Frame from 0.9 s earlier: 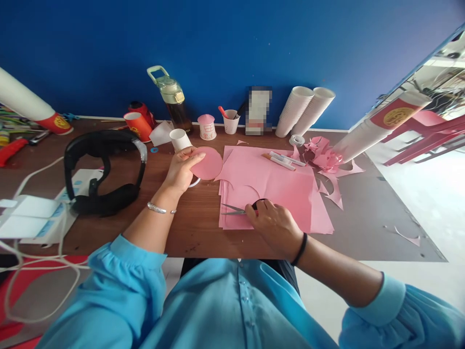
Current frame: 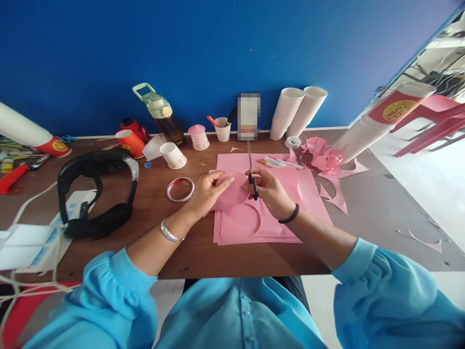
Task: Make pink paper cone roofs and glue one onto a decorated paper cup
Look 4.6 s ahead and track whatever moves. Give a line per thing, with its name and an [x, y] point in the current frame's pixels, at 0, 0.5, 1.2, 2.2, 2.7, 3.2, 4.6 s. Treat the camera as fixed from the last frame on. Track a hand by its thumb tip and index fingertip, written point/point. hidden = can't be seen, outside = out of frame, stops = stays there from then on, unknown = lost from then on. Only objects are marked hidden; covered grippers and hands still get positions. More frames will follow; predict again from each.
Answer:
pink paper circle: [234, 191] [272, 161] [240, 179] [247, 175] [239, 174] stops
black-handled scissors: [251, 174] [297, 151] [260, 170] [270, 168] [259, 173] [269, 176] [261, 192]
left hand: [234, 178]/[229, 188] [267, 212]/[263, 182] [242, 178]/[241, 182] [227, 165]/[233, 161] [237, 174]/[236, 177] [233, 170]/[233, 174] [235, 173]/[235, 178]
right hand: [240, 187]/[247, 175] [283, 163]/[292, 153] [249, 178]/[256, 171] [259, 176]/[264, 169] [250, 182]/[255, 175] [262, 183]/[262, 174] [261, 201]/[255, 193]

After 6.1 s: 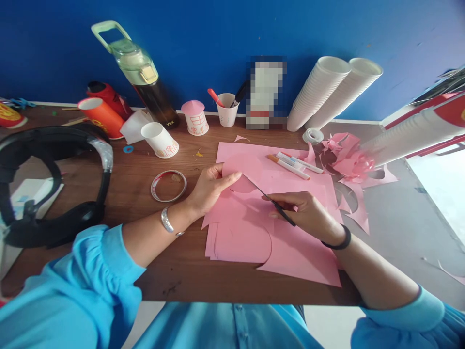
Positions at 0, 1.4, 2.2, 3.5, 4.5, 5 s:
pink paper circle: [243, 174] [239, 167] [247, 161] [258, 211] [257, 210] [262, 195]
black-handled scissors: [270, 200] [280, 185] [273, 188] stops
left hand: [242, 173]/[242, 176] [239, 168]/[238, 169] [243, 167]/[232, 181] [261, 212]/[250, 217] [264, 192]/[258, 207] [259, 188]/[253, 190]
right hand: [270, 210]/[261, 199] [292, 192]/[285, 180] [290, 200]/[281, 191] [267, 206]/[272, 205] [272, 202]/[271, 207] [277, 201]/[278, 203]

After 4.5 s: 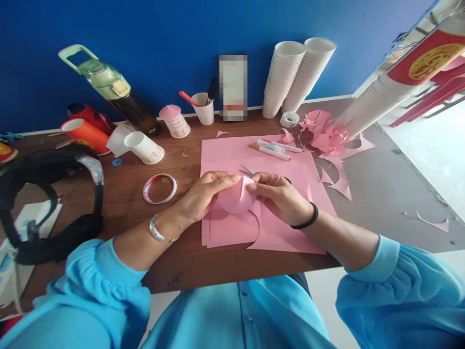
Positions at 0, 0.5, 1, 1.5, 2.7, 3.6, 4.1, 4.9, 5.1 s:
pink paper circle: [237, 194] [239, 179] [236, 182] [224, 173] [227, 194] stops
white glue stick: [270, 146] [270, 146] [270, 146] [270, 146] [270, 146] [240, 172] [229, 165] [236, 177] [238, 184]
left hand: [240, 177]/[240, 192] [234, 173]/[231, 177] [235, 176]/[233, 178] [225, 171]/[216, 155] [221, 186]/[226, 178] [230, 176]/[233, 170] [220, 171]/[223, 162] [231, 184]/[238, 170] [231, 191]/[242, 173]
right hand: [247, 184]/[251, 189] [252, 182]/[256, 185] [244, 193]/[249, 190] [256, 183]/[254, 178] [281, 140]/[276, 141] [255, 177]/[248, 173] [251, 172]/[252, 169] [245, 179]/[244, 181] [249, 183]/[245, 190]

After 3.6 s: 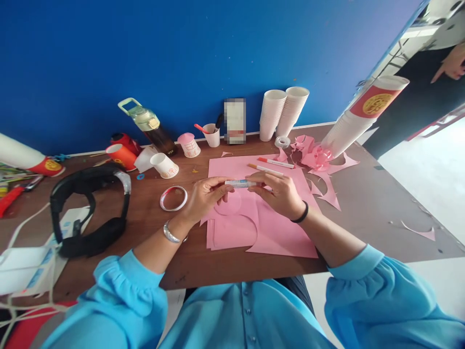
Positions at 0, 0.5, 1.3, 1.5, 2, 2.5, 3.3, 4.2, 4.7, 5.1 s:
white glue stick: [240, 183] [231, 178] [237, 188] [238, 193] [240, 186] [236, 196] [238, 192] [263, 174] [254, 183] [238, 191]
translucent glue cap: hidden hidden hidden hidden hidden [221, 204] [225, 195] [251, 190] [251, 190] hidden
left hand: [232, 185]/[234, 182] [224, 181]/[226, 175] [232, 191]/[238, 181] [232, 196]/[240, 183] [240, 195]/[244, 182] [244, 202]/[244, 189] [237, 199]/[236, 191] [234, 201]/[230, 183] [231, 207]/[230, 185] [231, 210]/[233, 192]
right hand: [251, 186]/[245, 183] [250, 184]/[251, 182] [243, 188]/[243, 190] [245, 190]/[243, 197] [240, 198]/[237, 196] [244, 191]/[243, 188] [250, 183]/[246, 198] [263, 171]/[264, 172] [248, 186]/[250, 183] [231, 196]/[232, 193]

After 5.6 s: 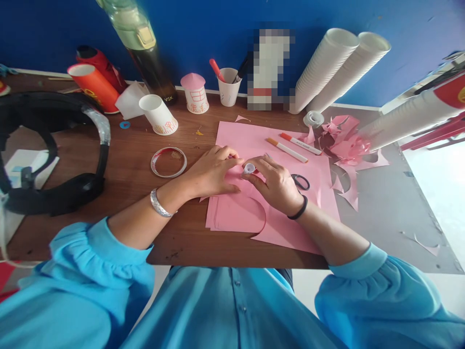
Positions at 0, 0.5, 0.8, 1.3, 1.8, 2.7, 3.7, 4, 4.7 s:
white glue stick: [249, 169] [253, 166] [262, 160] [246, 172] [252, 167] [249, 170] [261, 163] [248, 173] [253, 169]
right hand: [242, 174]/[241, 171] [247, 170]/[248, 170] [254, 164]/[253, 163] [239, 176]/[238, 173] [247, 170]/[246, 169] [243, 173]/[242, 170] [254, 166]/[252, 164] [244, 176]/[243, 174] [248, 173]/[246, 170]

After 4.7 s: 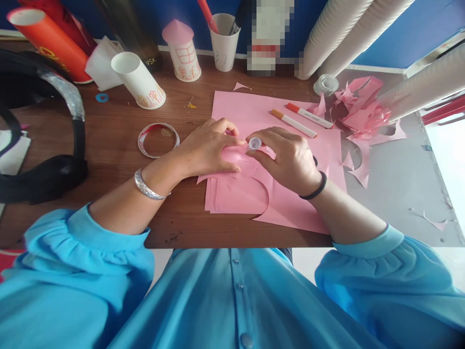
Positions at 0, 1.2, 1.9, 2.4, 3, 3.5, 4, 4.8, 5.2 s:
white glue stick: [254, 144] [279, 133] [276, 132] [304, 113] [321, 119] [285, 108] [283, 111] [324, 91] [284, 116]
translucent glue cap: hidden hidden hidden [282, 144] hidden hidden hidden [274, 95] [263, 101]
left hand: [237, 169]/[242, 153] [238, 170]/[243, 146] [235, 169]/[243, 146] [240, 147]/[242, 135] [321, 143]/[341, 95] [285, 109]/[280, 98] [290, 115]/[282, 105] [275, 95]/[266, 101] [267, 99]/[257, 103]
right hand: [248, 149]/[247, 146] [272, 136]/[275, 131] [267, 137]/[265, 134] [318, 105]/[308, 110] [385, 80]/[318, 115] [313, 122]/[301, 122] [318, 115]/[289, 124] [340, 98]/[332, 103] [292, 128]/[290, 124]

